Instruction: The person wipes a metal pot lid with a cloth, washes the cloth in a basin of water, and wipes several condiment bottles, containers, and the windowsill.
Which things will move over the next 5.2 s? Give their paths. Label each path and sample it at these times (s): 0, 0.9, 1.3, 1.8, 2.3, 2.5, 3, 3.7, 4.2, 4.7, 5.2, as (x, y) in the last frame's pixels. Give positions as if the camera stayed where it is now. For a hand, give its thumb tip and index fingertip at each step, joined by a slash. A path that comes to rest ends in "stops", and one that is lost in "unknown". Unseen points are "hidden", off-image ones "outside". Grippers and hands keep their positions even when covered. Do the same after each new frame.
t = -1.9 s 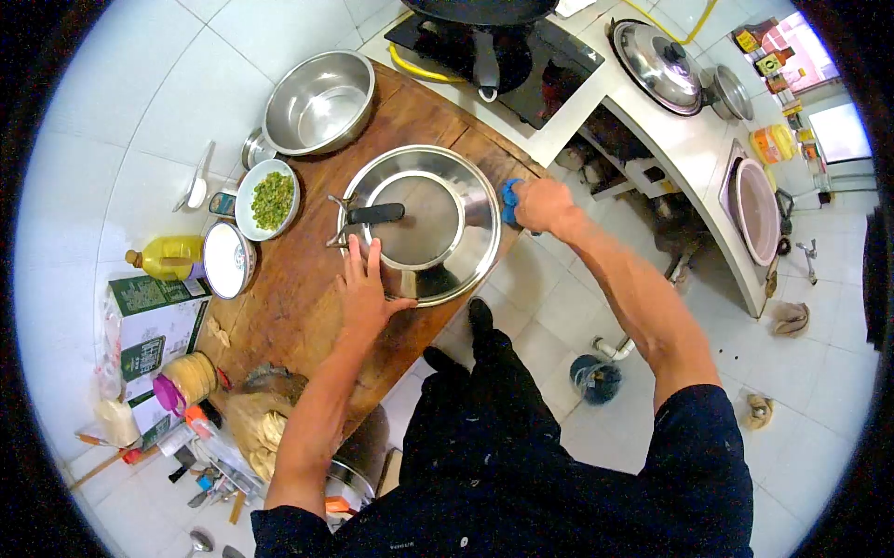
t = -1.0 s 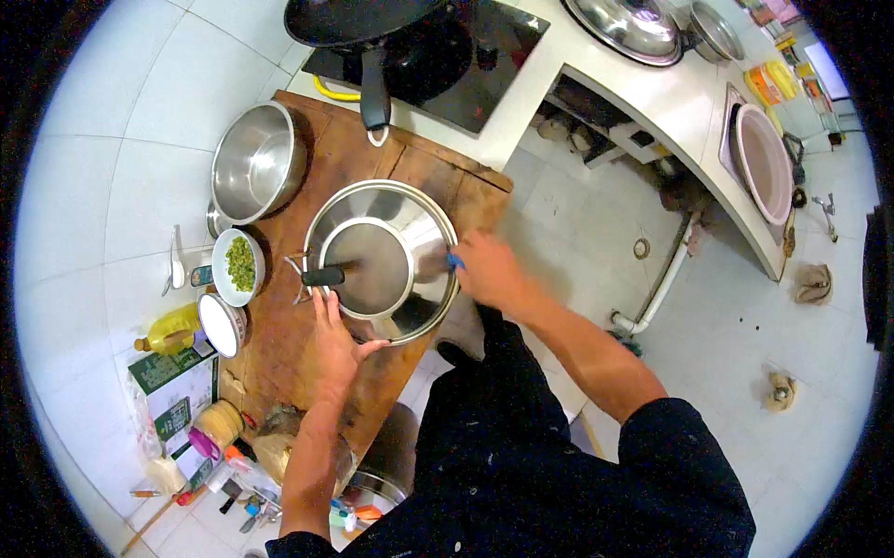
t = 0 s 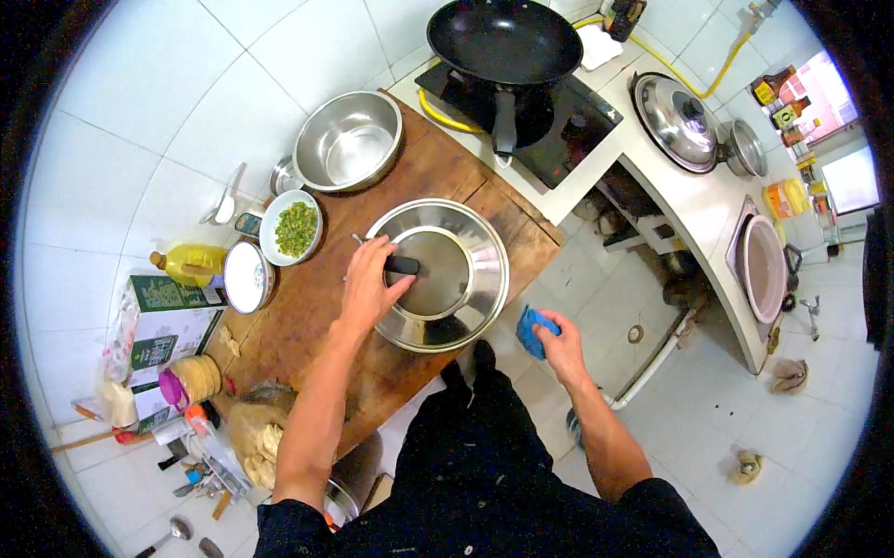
steel lid with black bar handle: (434, 275) (427, 276) (426, 283) (426, 290) (424, 314) (440, 329) (417, 347) (430, 336) (422, 349) (425, 340) (441, 382)
blue cloth: (535, 331) (544, 339) (570, 440) (569, 458) (565, 450) (531, 440) (443, 402) (505, 425) (473, 436) (511, 423) (434, 315)
left hand: (408, 282)/(394, 246) (414, 309)/(392, 253) (367, 221)/(372, 204) (408, 291)/(406, 274) (410, 286)/(401, 296) (414, 287)/(414, 303) (415, 329)/(427, 338) (401, 318)/(426, 323) (389, 310)/(405, 306) (380, 314)/(428, 304) (425, 355)/(481, 342)
right hand: (535, 327)/(536, 315) (557, 339)/(545, 330) (577, 442)/(576, 430) (576, 461)/(578, 453) (577, 449)/(579, 437) (536, 445)/(536, 427) (441, 407)/(452, 393) (499, 427)/(513, 412) (475, 442)/(479, 432) (509, 428)/(522, 412) (446, 316)/(445, 294)

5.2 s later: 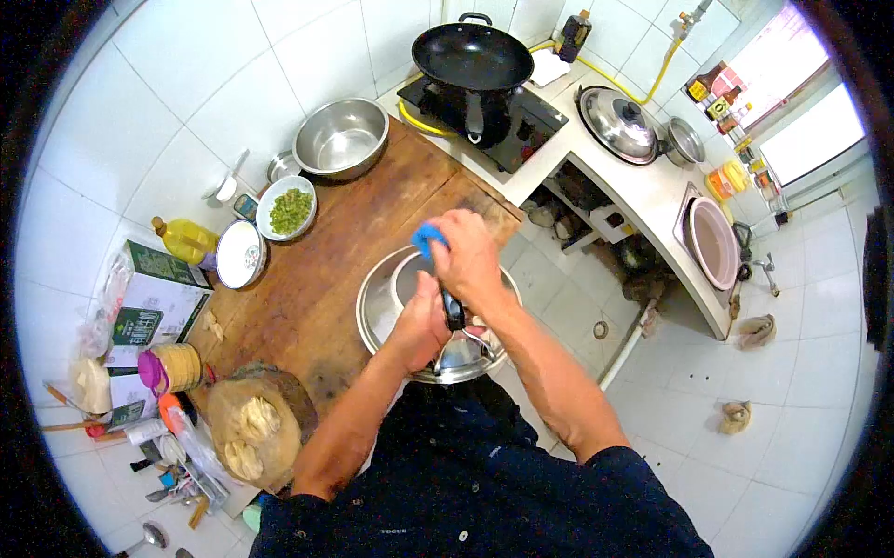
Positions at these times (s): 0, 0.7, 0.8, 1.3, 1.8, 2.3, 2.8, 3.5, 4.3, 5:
steel lid with black bar handle: (433, 310) (428, 283) (431, 282) (403, 237) (461, 43) (499, 44) (500, 47) (489, 51) stops
blue cloth: (427, 241) (458, 283) (466, 271) (594, 313) (650, 335) (652, 345) (646, 316) (659, 284) (709, 261) (727, 242)
left hand: (423, 268)/(466, 268) (439, 285)/(433, 257) (441, 288)/(435, 259) (351, 235)/(360, 235) outside/(422, 1) (492, 16)/(487, 16) (496, 23)/(488, 22) (451, 7)/(441, 16) (633, 158)/(626, 161) (708, 206)/(702, 209)
right hand: (437, 242)/(437, 223) (460, 261)/(449, 259) (479, 255)/(464, 250) (615, 301)/(599, 294) (666, 328)/(654, 324) (666, 341)/(655, 334) (660, 312)/(646, 307) (674, 273)/(657, 275) (718, 260)/(713, 261) (742, 246)/(739, 248)

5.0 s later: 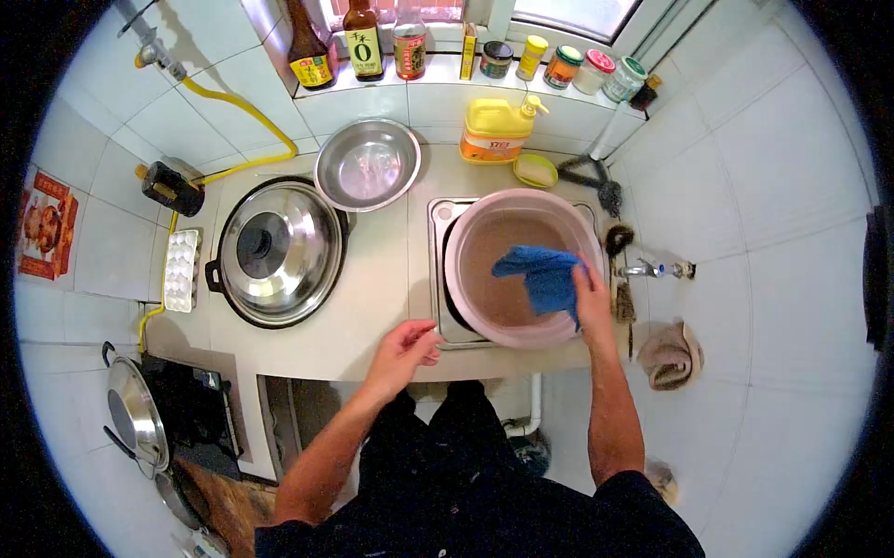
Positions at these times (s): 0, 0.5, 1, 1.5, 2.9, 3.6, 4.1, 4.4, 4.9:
blue cloth: (542, 276) (506, 264) (516, 273) (530, 260) (504, 273) (505, 264) (515, 275) (488, 280) (512, 283)
left hand: (430, 332)/(433, 323) (511, 280)/(503, 283) (509, 257)/(513, 260) (505, 258)/(500, 257) (507, 283)/(498, 280) (509, 271)/(513, 274) (505, 270)/(482, 278) (494, 263)/(497, 264) (500, 275)/(480, 278)
right hand: (575, 268)/(576, 257) (525, 284)/(527, 268) (526, 271)/(519, 275) (568, 253)/(571, 240) (508, 274)/(514, 258) (505, 265)/(507, 270) (505, 283)/(511, 278) (493, 263)/(488, 273) (513, 277)/(521, 266)

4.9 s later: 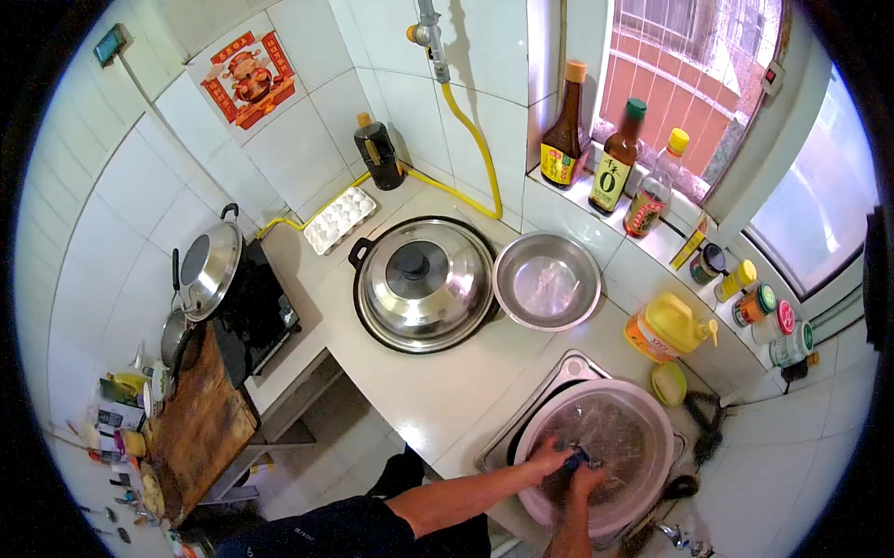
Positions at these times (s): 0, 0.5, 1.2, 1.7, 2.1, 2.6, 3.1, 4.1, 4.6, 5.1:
blue cloth: (576, 459) (580, 443) (599, 454) hidden hidden hidden hidden (601, 480) (585, 488) (576, 501)
left hand: (573, 448)/(557, 436) (579, 444)/(585, 444) (596, 448)/(604, 454) (610, 454)/(616, 462) (608, 453)/(605, 464) (612, 455)/(610, 471) (607, 455)/(600, 468) (564, 456)/(566, 442) (532, 350)/(532, 355) (575, 157)/(535, 120)
right hand: (581, 455)/(595, 450) (582, 444)/(585, 451) (586, 449)/(590, 450) (617, 463)/(611, 451) (607, 465)/(605, 447) (607, 469)/(609, 450) (614, 471)/(609, 452) (605, 476)/(601, 467) (594, 491)/(594, 482) (584, 504)/(584, 495)

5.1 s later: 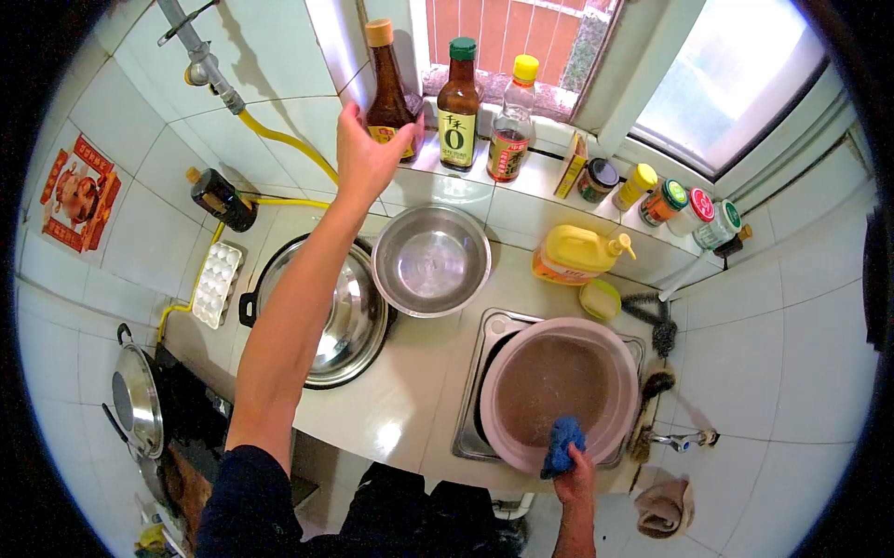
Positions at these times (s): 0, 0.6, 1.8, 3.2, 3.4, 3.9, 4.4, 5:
blue cloth: (563, 445) (560, 452) (548, 441) (547, 439) (544, 431) (532, 433) (558, 430) (593, 428)
brown bottle with orange cap: (390, 103) (389, 104) (401, 411) stops
dark bottle with green cap: (458, 112) (458, 112) (458, 112) (293, 358) (305, 405) (332, 419) (339, 416) (339, 416)
left hand: (408, 126)/(351, 104) (418, 126)/(369, 104) (398, 434)/(384, 389) (305, 377)/(278, 337) (317, 421)/(289, 387) (345, 437)/(314, 402) (326, 269)/(318, 231) (541, 179)/(518, 146)
right hand: (571, 446)/(567, 436) (570, 454)/(567, 441) (559, 448)/(558, 431) (559, 446)/(559, 432) (556, 436)/(557, 422) (545, 435)/(546, 424) (570, 436)/(569, 420) (583, 460)/(605, 420)

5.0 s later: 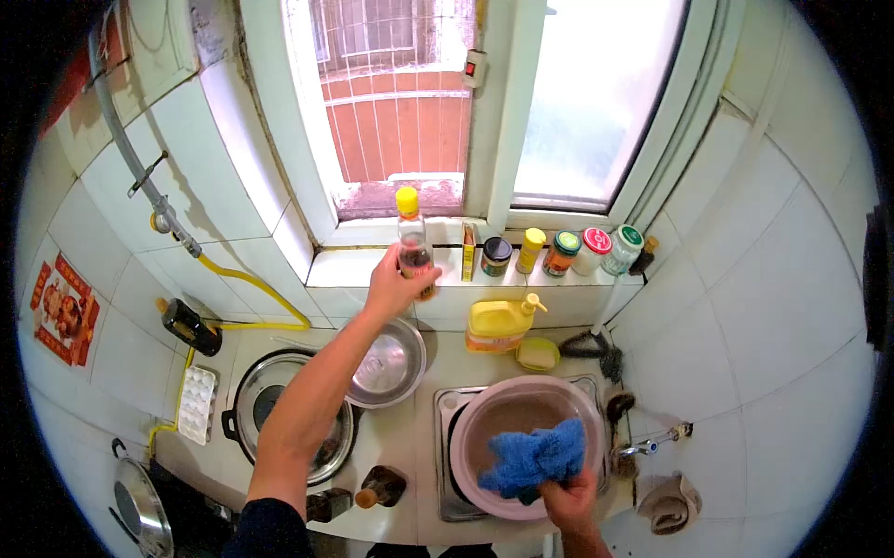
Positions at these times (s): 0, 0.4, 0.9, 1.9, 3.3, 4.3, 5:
blue cloth: (534, 458) (476, 380) (511, 379) (496, 407) (457, 535) (427, 469) (335, 257)
clear bottle with yellow cap: (413, 247) (464, 336) (450, 464) (477, 390) (357, 552) (264, 511) (273, 515)
left hand: (438, 274)/(416, 250) (475, 401)/(465, 374) (468, 485)/(477, 468) (475, 478)/(468, 417) outside (243, 500)/(245, 502) (261, 511)/(262, 514)
right hand: (534, 485)/(544, 449) (441, 378)/(465, 360) (503, 339)/(498, 328) (461, 423)/(466, 392) (459, 501)/(438, 515) (424, 474)/(423, 462) (325, 280)/(338, 271)

